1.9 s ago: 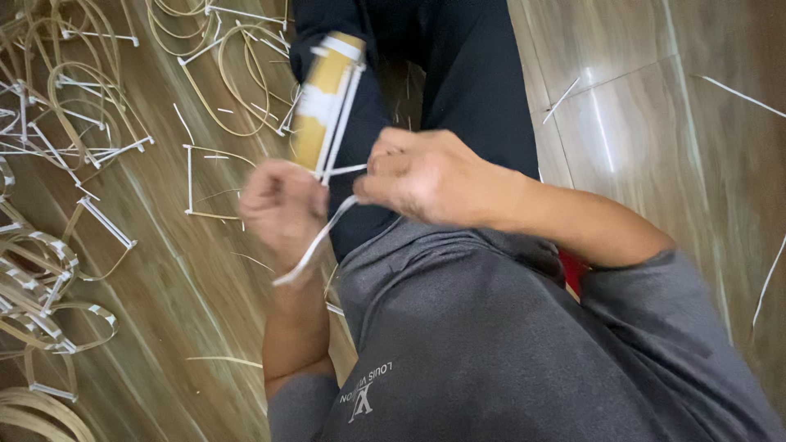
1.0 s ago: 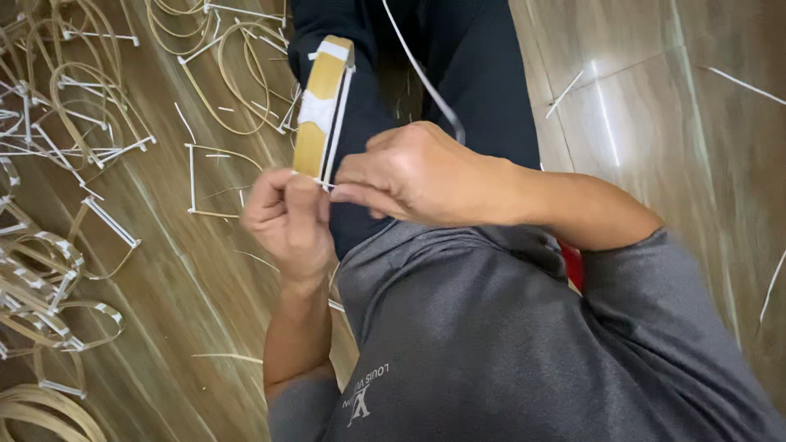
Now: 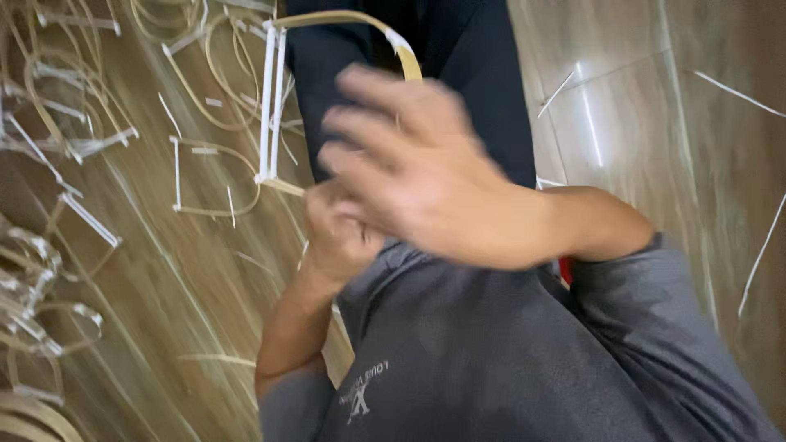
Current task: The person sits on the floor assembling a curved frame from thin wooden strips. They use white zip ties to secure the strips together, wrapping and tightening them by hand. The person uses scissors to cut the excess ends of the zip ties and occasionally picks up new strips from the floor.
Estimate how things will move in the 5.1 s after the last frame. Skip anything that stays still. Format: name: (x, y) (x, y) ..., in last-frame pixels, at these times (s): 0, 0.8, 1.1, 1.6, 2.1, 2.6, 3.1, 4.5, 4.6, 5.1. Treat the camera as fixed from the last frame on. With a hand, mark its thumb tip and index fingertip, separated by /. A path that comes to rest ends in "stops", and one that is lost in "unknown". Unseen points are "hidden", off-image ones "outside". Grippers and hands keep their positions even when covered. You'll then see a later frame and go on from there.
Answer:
curved wooden frame with white bindings: (338, 98) (318, 88) (246, 89) (323, 96) (252, 78) (370, 116) (413, 134) (208, 85) (179, 88) (317, 101)
long white binding strip: (324, 174) (302, 156) (311, 162) (299, 158) (399, 170) (368, 176) (329, 157) (376, 99) (421, 94) (382, 187)
left hand: (384, 189)/(381, 178) (373, 185)/(363, 177) (335, 156)/(328, 157) (299, 150)/(305, 167) (227, 143)/(236, 166) (350, 196)/(341, 196) (368, 203)/(379, 193) (168, 128)/(194, 149) (143, 136)/(177, 162) (316, 174)/(306, 187)
right hand: (363, 214)/(349, 165) (333, 205)/(310, 172) (385, 199)/(376, 142) (370, 179)/(368, 140) (520, 100)/(548, 71) (379, 157)/(377, 161) (339, 154)/(341, 138) (478, 77)/(490, 41) (513, 54)/(536, 22) (350, 196)/(355, 193)

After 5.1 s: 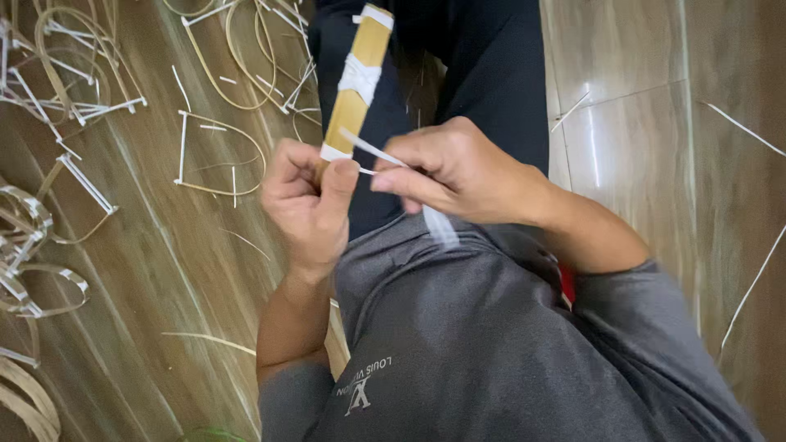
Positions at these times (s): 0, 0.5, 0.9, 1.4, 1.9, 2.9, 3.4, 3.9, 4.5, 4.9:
curved wooden frame with white bindings: (357, 86) (448, 148) (401, 110) (384, 83) (377, 87) (375, 116) (330, 109) (295, 239) (322, 268) (316, 272)
long white binding strip: (411, 184) (355, 155) (327, 140) (278, 211) (370, 218) (386, 285) (386, 223) (294, 266) (322, 234) (343, 209)
left hand: (344, 160)/(330, 172) (383, 195)/(400, 192) (376, 177)/(382, 177) (404, 171)/(403, 160) (346, 171)/(347, 181) (361, 193)/(329, 165) (230, 126)/(226, 111) (349, 143)/(358, 119) (377, 184)/(376, 159) (304, 224)/(315, 209)
right hand: (379, 188)/(380, 186) (340, 148)/(334, 148) (437, 183)/(428, 119) (374, 189)/(364, 164) (412, 180)/(403, 171) (370, 162)/(374, 163) (390, 201)/(389, 176) (390, 141)/(373, 106) (394, 177)/(364, 158) (396, 180)/(363, 152)

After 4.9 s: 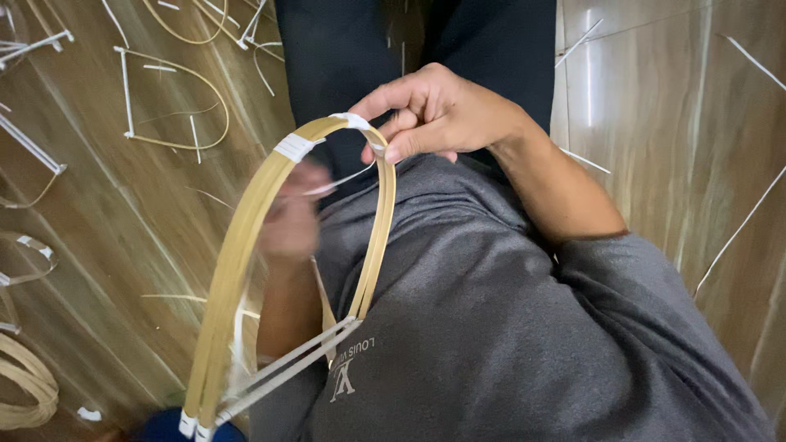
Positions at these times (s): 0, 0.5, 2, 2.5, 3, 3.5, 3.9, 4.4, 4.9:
long white binding strip: (325, 187) hidden hidden (367, 175) (370, 174) (293, 185) (295, 193) (242, 175) (185, 155)
right hand: (388, 153)/(349, 118) (389, 147)/(349, 109) (384, 152)/(345, 115) (387, 155)/(357, 133) (388, 157)/(358, 138) (388, 158)/(357, 137) (387, 158)/(356, 136) (385, 160)/(350, 129) (391, 155)/(344, 99)

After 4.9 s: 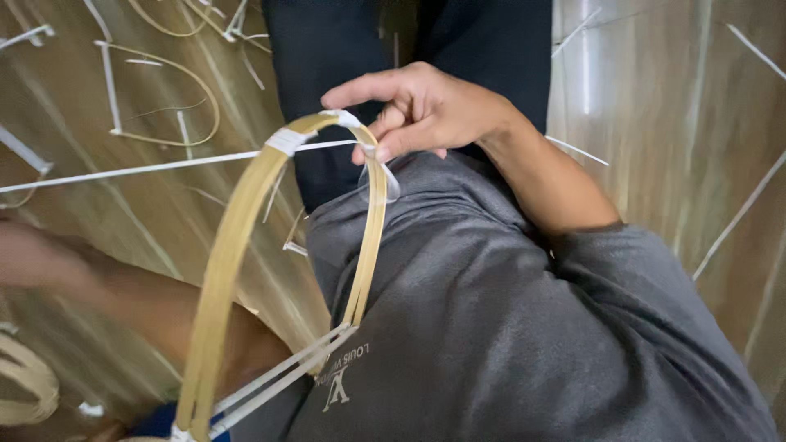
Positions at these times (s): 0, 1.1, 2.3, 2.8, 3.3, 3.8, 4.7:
curved wooden frame with white bindings: (289, 258) (296, 266) (311, 260) (196, 191) outside outside (175, 43)
long white binding strip: (172, 165) (229, 159) (280, 159) (277, 158) (274, 156) (351, 168) (287, 225)
left hand: (345, 152)/(338, 142) (322, 141)/(301, 111) (341, 138)/(329, 125) (121, 105)/(149, 89) (189, 99)/(172, 74) (251, 95)/(257, 86) (193, 112)/(126, 69)
right hand: (383, 156)/(333, 101) (368, 167)/(321, 88) (370, 159)/(339, 67) (471, 53)/outside (516, 113)/(521, 107) (507, 102)/(513, 105) (595, 38)/(610, 19)

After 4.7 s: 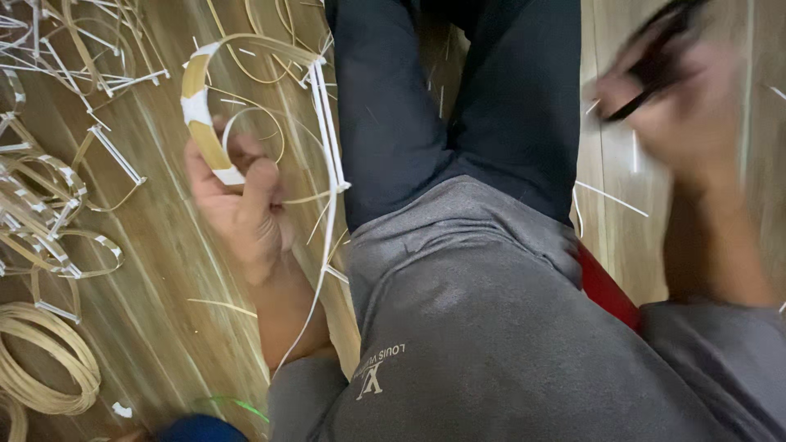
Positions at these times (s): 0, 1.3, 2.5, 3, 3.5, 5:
curved wooden frame with white bindings: (258, 117) (219, 139) (254, 153) (0, 192) hidden hidden
long white binding strip: (327, 252) (334, 287) (337, 120) (394, 114) (425, 90) (397, 61)
black scissors: (651, 61) (315, 238) (378, 107) outside (488, 8) outside
bunch of U-shaped wooden frames: (80, 43) (80, 43) (80, 43) (80, 43) outside (246, 61)
left hand: (265, 164)/(224, 136) (266, 179)/(232, 178) (220, 177)/(215, 171) (59, 168)/(76, 170) (72, 9)/(36, 40) (335, 100)/(330, 100)
right hand: (595, 98)/(608, 82) (299, 265)/(338, 281) (341, 121)/(348, 111) outside/(444, 3) (460, 18)/(462, 27) outside

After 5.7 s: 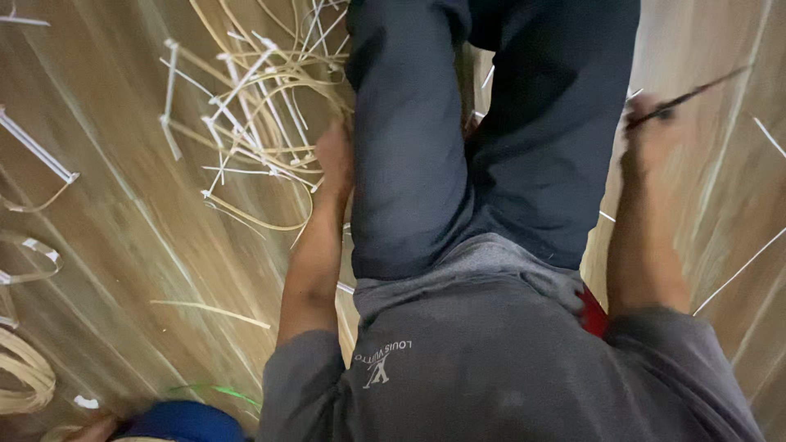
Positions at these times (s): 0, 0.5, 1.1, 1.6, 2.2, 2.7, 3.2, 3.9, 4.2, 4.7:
bunch of U-shaped wooden frames: (264, 110) (272, 91) (250, 85) (272, 120) (176, 126) (103, 142) (126, 163) stops
pair of U-shaped wooden frames: hidden hidden hidden hidden (292, 87) (364, 77) (329, 50) (158, 120) (122, 109) (168, 110)
single U-shaped wooden frame: hidden hidden hidden (320, 107) (329, 98) (389, 84) (368, 66) (339, 66) (327, 60) (318, 12)
left hand: (350, 109)/(344, 111) (368, 81)/(365, 57) (277, 121)/(273, 111) (334, 182)/(323, 166) (208, 167)/(213, 168) (100, 180)/(91, 178) (360, 152)/(358, 132) (164, 166)/(159, 157) (158, 185)/(145, 180) (106, 191)/(96, 176)
right hand: (651, 70)/(651, 75) (577, 98)/(577, 104) (705, 29)/(690, 36) (317, 157)/(300, 110) (342, 148)/(339, 128) (401, 78)/(393, 50) (360, 142)/(351, 121) (357, 130)/(347, 106) (339, 126)/(329, 103) (355, 69)/(369, 5)

